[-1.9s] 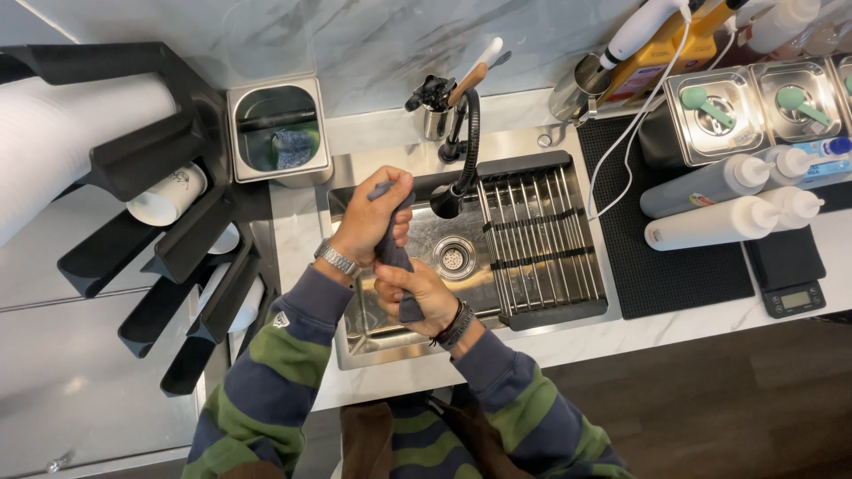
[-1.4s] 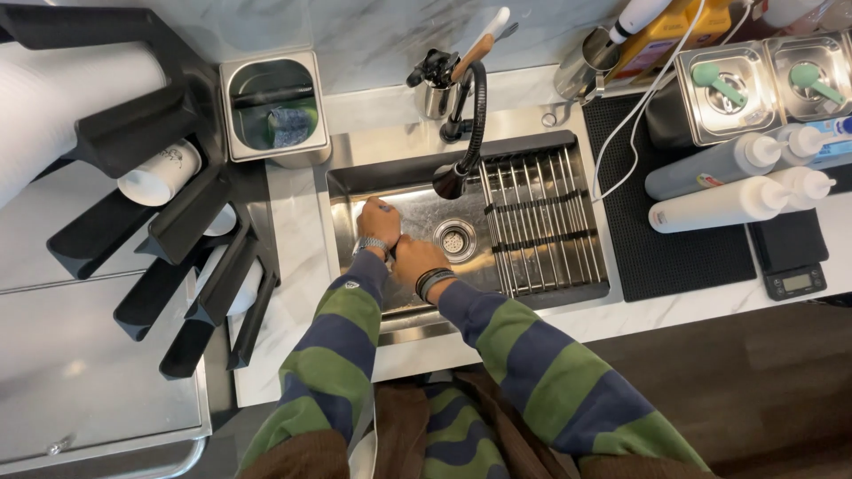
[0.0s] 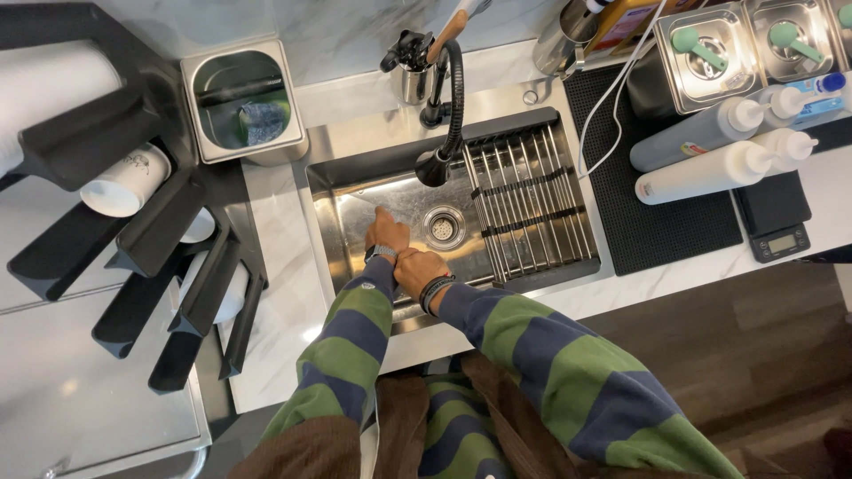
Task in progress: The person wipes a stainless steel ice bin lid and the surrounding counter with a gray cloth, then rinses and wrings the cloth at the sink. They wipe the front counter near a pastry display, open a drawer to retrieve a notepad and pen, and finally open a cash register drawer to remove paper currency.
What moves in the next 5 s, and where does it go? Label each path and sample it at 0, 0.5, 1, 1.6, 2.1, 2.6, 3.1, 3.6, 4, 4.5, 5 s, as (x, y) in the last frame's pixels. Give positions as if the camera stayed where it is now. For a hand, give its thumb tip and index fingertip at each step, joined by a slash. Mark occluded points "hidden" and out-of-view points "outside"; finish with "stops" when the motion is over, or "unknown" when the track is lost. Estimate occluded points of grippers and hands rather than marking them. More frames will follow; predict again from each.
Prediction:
dark gray cloth: hidden (389, 237) (395, 231) (645, 294) outside outside outside outside outside outside outside
left hand: (399, 223)/(393, 222) (395, 213)/(383, 219) (394, 233)/(386, 201) (664, 314)/(657, 262) outside outside outside outside outside outside outside
right hand: (409, 266)/(412, 256) (389, 261)/(400, 226) (437, 249)/(430, 233) (644, 323)/(645, 298) outside outside outside outside outside outside outside

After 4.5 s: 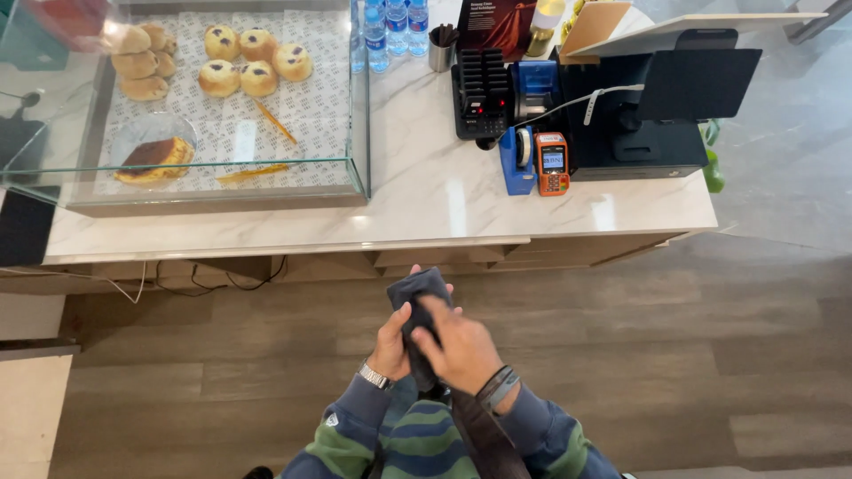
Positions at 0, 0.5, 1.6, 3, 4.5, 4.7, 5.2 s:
dark gray cloth: (422, 309) (428, 232) (396, 89) (472, 180) (494, 212) (568, 217) (606, 213)
left hand: (406, 291)/(433, 283) (450, 264)/(438, 233) (397, 257)/(399, 260) (388, 300)/(388, 297) (466, 296)/(464, 295) (505, 272)/(503, 272) (598, 259)/(588, 258)
right hand: (424, 328)/(428, 299) (429, 273)/(424, 248) (379, 102)/(369, 82) (445, 188)/(452, 164) (463, 230)/(473, 199) (546, 244)/(553, 212) (574, 223)/(590, 196)

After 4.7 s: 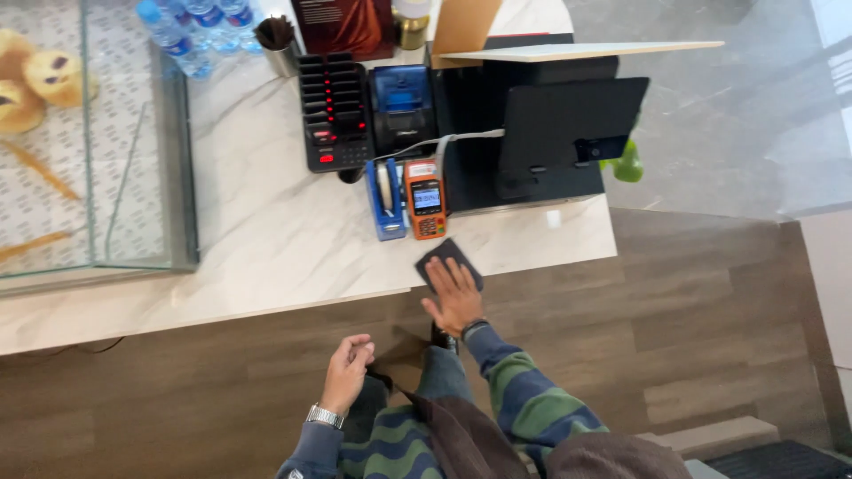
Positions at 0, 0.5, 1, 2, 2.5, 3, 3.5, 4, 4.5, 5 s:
dark gray cloth: (449, 267) (494, 256) (599, 248) (572, 190) (585, 182) (570, 209) (410, 278) (294, 249) (87, 315) outside
left hand: (370, 347)/(372, 342) (483, 315)/(473, 312) (484, 325)/(480, 319) (403, 336)/(403, 333) (498, 289)/(495, 287) (476, 303)/(472, 302) (382, 375)/(382, 372) (199, 478)/(203, 470) (44, 454)/(57, 445) outside
right hand: (426, 299)/(430, 265) (458, 271)/(475, 238) (599, 244)/(608, 228) (581, 210)/(574, 186) (547, 175)/(540, 151) (579, 227)/(565, 206) (425, 292)/(399, 271) (292, 256)/(269, 237) (87, 325)/(58, 303) outside

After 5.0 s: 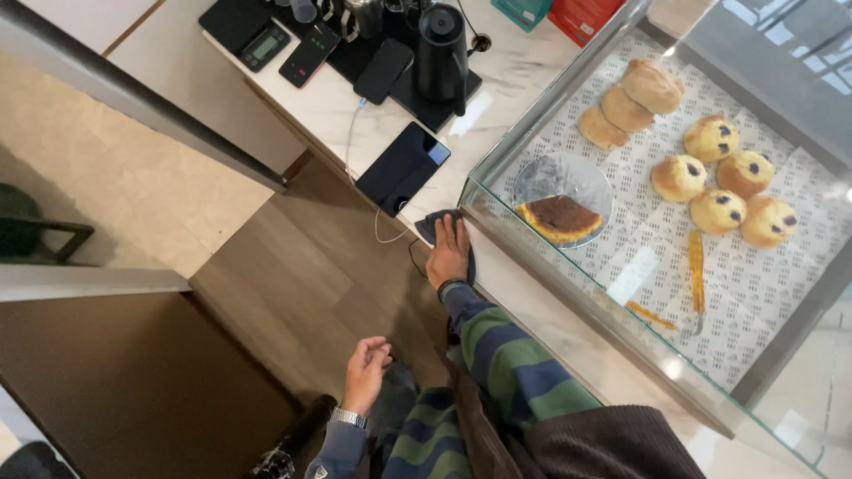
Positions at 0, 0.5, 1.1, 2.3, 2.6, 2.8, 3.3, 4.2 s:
dark gray cloth: (446, 238) (488, 414) outside outside outside outside hidden hidden
left hand: (385, 348)/(387, 343) (426, 332)/(429, 315) outside outside outside outside outside outside
right hand: (438, 252)/(434, 224) (488, 440)/(488, 421) outside outside outside outside outside outside

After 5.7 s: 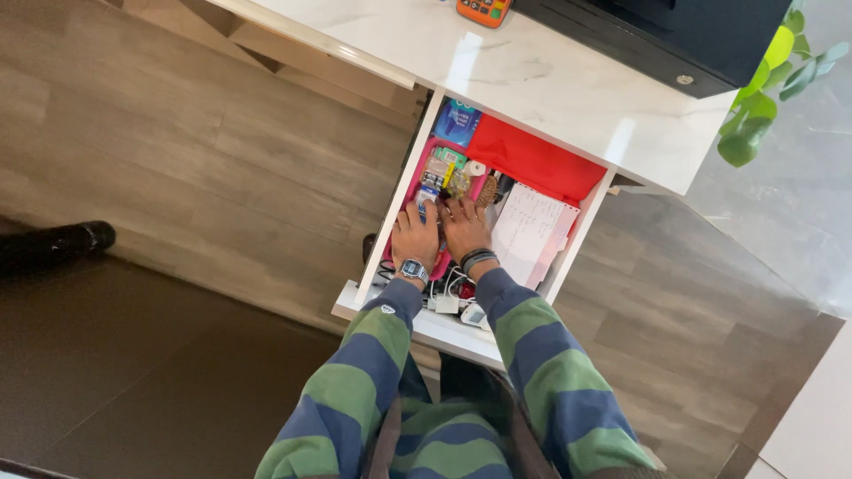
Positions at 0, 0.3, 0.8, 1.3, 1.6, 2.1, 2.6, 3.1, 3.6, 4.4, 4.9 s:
pink plastic basket of stationery: (437, 206) (437, 206) (437, 206) (437, 206) (437, 206) (443, 203) (447, 220) (455, 264) (456, 282) (467, 281) (481, 270)
small blue and white box: (426, 200) (423, 204) (375, 192) (353, 231) (367, 234) (439, 216) (566, 315) stops
left hand: (424, 215)/(426, 200) (420, 225)/(412, 200) (383, 212)/(371, 195) (368, 242)/(357, 226) (380, 242)/(369, 226) (442, 224)/(435, 205) (412, 232)/(413, 222) (444, 253)/(451, 237) (488, 255)/(487, 248) (476, 249)/(483, 245) (475, 287)/(480, 290)
right hand: (448, 220)/(440, 206) (450, 223)/(442, 207) (435, 224)/(422, 212) (447, 206)/(444, 204) (440, 201)/(431, 196) (455, 230)/(465, 226) (467, 242)/(469, 240) (479, 292)/(483, 291) (483, 315)/(488, 313) (490, 316)/(494, 315) (495, 308)/(501, 308)

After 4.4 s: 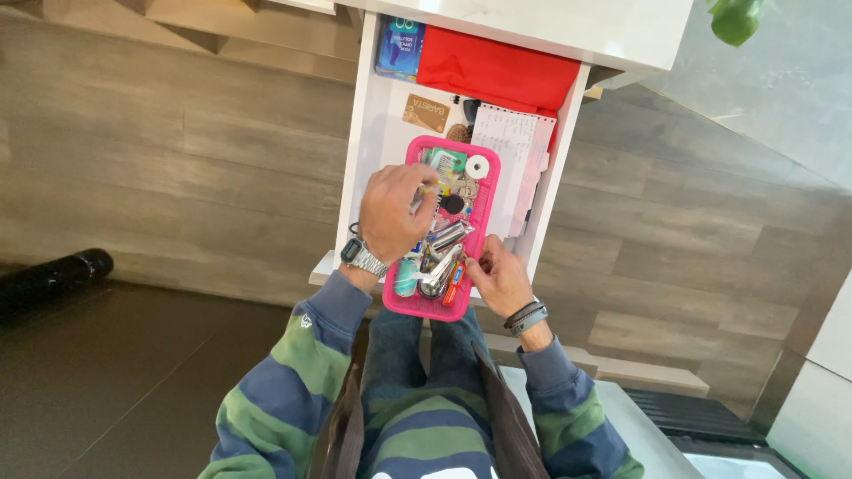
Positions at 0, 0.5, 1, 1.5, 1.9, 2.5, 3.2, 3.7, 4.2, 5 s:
pink plastic basket of stationery: (441, 229) (453, 214) (459, 225) (463, 229) (477, 221) (478, 216) (480, 216) (478, 207) (467, 204) (421, 177)
left hand: (431, 186)/(436, 180) (441, 230)/(446, 231) (463, 207)/(475, 185) (469, 241)/(484, 215) (467, 215)/(471, 203) (468, 258)/(473, 236) (473, 208)/(478, 200) (475, 275)/(463, 264) (463, 274)/(454, 260) (363, 168)/(363, 145)
right hand: (471, 260)/(475, 259) (474, 250)/(481, 249) (482, 262)/(488, 260) (482, 266)/(489, 265) (492, 258)/(496, 255) (492, 253)/(496, 250) (494, 252)/(499, 249) (492, 246)/(496, 243) (475, 246)/(483, 243) (439, 200)/(454, 208)

